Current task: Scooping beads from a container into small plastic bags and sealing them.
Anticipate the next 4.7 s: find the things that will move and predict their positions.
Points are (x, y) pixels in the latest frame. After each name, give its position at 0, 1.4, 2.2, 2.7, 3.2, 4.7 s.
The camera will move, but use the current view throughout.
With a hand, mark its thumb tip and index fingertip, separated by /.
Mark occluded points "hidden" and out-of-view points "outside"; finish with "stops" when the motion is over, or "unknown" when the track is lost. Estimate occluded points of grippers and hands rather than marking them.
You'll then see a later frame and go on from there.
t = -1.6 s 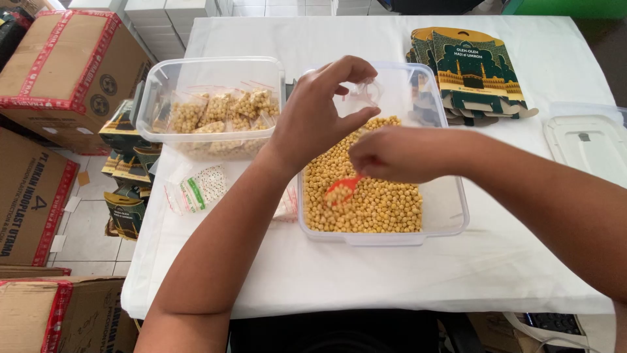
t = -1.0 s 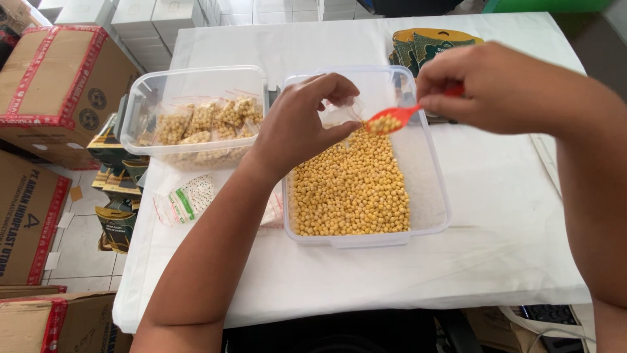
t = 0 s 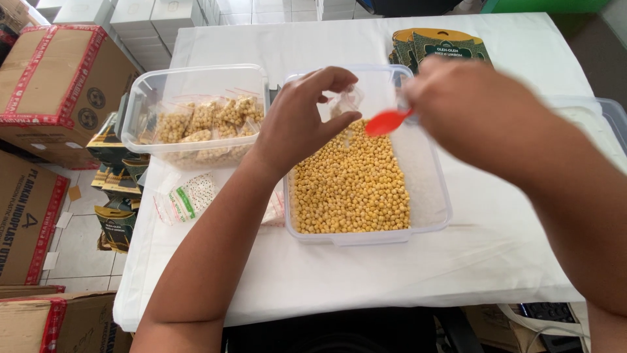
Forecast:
red plastic spoon: (408, 113) (413, 87) (370, 155) (347, 175) (402, 122) (410, 87)
left hand: (360, 117)/(354, 83) (367, 126)/(360, 93) (357, 99)/(344, 51) (350, 92)/(345, 68) (358, 111)/(357, 86) (365, 126)/(360, 99)
right hand: (427, 108)/(420, 120) (425, 82)/(430, 91) (384, 141)/(381, 158) (356, 169)/(362, 178) (409, 120)/(414, 126) (431, 81)/(438, 93)

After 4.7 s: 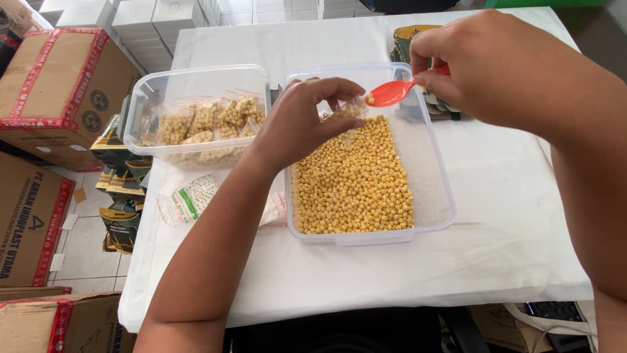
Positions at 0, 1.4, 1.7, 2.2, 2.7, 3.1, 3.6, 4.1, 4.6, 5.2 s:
red plastic spoon: (411, 84) (426, 86) (406, 84) (364, 196) stops
small clear zip bag: (346, 110) (346, 113) (346, 113) (343, 116) (353, 102) (358, 100) (354, 105) (352, 108) (344, 98) (207, 67)
left hand: (366, 124)/(360, 97) (364, 127)/(360, 96) (364, 128)/(360, 97) (364, 124)/(348, 98) (348, 86)/(342, 80) (346, 84)/(343, 92) (346, 91)/(344, 97) (345, 93)/(342, 102) (333, 86)/(330, 93) (205, 40)/outside
right hand: (432, 77)/(440, 90) (441, 87)/(444, 89) (424, 83)/(428, 81) (367, 175)/(370, 161) (367, 84)/(370, 91) (372, 81)/(373, 86) (361, 90)/(365, 93) (353, 93)/(358, 93) (361, 87)/(365, 91) (359, 95)/(365, 104)

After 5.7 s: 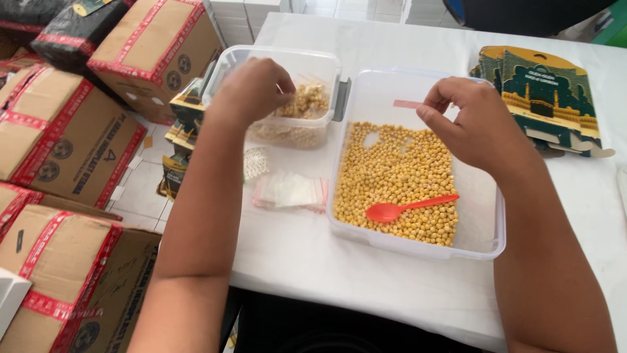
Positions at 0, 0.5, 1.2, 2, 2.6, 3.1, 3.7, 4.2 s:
small clear zip bag: hidden hidden (261, 174) (433, 97) (433, 107) stops
left hand: (289, 99)/(293, 100) (298, 206)/(300, 177) (283, 170)/(283, 169) (427, 85)/(411, 86) (435, 93)/(421, 111) (435, 92)/(422, 107) (440, 94)/(425, 106) (439, 99)/(428, 106)
right hand: (420, 109)/(428, 118) (418, 113)/(428, 120) (415, 115)/(428, 120) (435, 105)/(439, 119) (425, 113)/(442, 122) (445, 101)/(442, 113) (445, 101)/(450, 111) (436, 102)/(444, 110)

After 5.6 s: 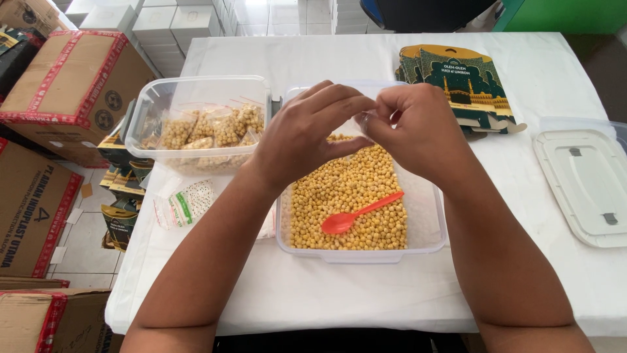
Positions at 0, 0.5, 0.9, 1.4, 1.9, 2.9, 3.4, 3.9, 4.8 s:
red plastic spoon: (360, 212) (360, 212) (340, 196) (332, 202) (335, 208) (399, 160) (423, 110) (409, 118) (403, 128)
small clear zip bag: (357, 122) (354, 103) (351, 109) (349, 105) (346, 101) (345, 110) (352, 126) (348, 134) (346, 136)
left hand: (373, 137)/(368, 106) (363, 121)/(358, 92) (361, 123)/(355, 102) (358, 119)/(353, 92) (356, 117)/(350, 91) (362, 126)/(355, 100) (368, 143)/(364, 119) (369, 145)/(366, 125) (371, 159)/(365, 127)
right hand: (360, 118)/(388, 137) (354, 197)/(360, 201) (347, 197)/(357, 203) (339, 200)/(347, 206) (343, 203)/(354, 208) (409, 155)/(412, 165) (438, 111)/(438, 108) (431, 115)/(432, 124) (423, 124)/(428, 132)

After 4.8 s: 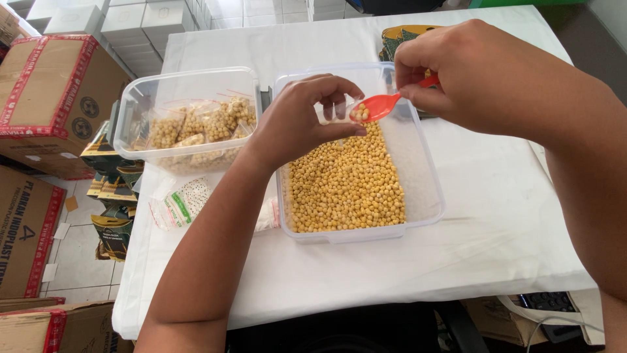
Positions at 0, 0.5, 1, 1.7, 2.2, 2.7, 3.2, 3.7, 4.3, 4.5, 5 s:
red plastic spoon: (399, 96) (398, 94) (356, 159) (358, 160) (412, 110) (413, 86) (400, 112) (346, 195) (408, 112) (420, 82) (414, 85)
small clear zip bag: (341, 114) (344, 116) (342, 93) (338, 85) (340, 98) (345, 112) (342, 88) (336, 82) (334, 99) (340, 106) (340, 107)
left hand: (367, 134)/(359, 103) (367, 134)/(352, 104) (358, 104)/(342, 84) (354, 99)/(343, 73) (362, 113)/(349, 86) (370, 127)/(355, 100) (356, 96)/(341, 73) (350, 86)/(336, 69) (359, 109)/(345, 87) (365, 119)/(351, 93) (366, 121)/(352, 94)
right hand: (416, 93)/(421, 102) (422, 83)/(433, 98) (373, 146)/(374, 163) (369, 150)/(369, 161) (419, 110)/(423, 118) (428, 78)/(430, 88) (430, 108)/(412, 123) (355, 188)/(360, 197) (416, 108)/(410, 116) (437, 81)/(430, 82) (432, 84)/(425, 89)

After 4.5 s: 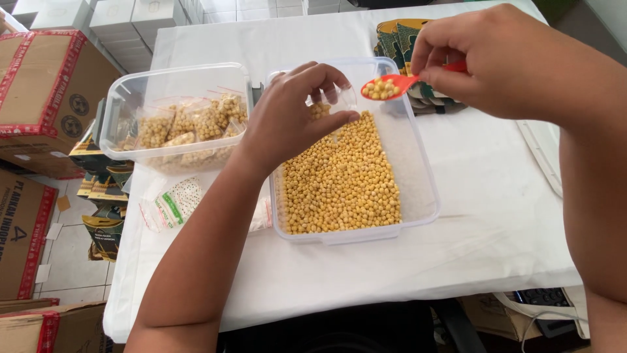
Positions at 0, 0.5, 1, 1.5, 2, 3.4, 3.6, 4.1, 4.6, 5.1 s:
red plastic spoon: (414, 79) (408, 82) (406, 84) (373, 149) (356, 168) (342, 195) stops
small clear zip bag: (332, 104) (333, 105) (335, 108) (336, 90) (332, 91) (315, 88) (321, 82) (325, 84) (332, 87) (315, 80)
left hand: (359, 118)/(344, 91) (359, 120)/(344, 92) (360, 122)/(343, 95) (354, 104)/(334, 83) (349, 94)/(333, 79) (353, 102)/(310, 78) (332, 73)/(317, 65) (319, 64)/(312, 71) (323, 67)/(316, 75) (299, 57)/(300, 64)
right hand: (432, 78)/(425, 79) (427, 81)/(420, 86) (423, 76)/(422, 88) (375, 142)/(390, 158) (363, 164)/(362, 171) (336, 91)/(338, 91) (339, 66)/(344, 73) (328, 64)/(335, 69) (329, 65)/(333, 70) (334, 63)/(340, 68)

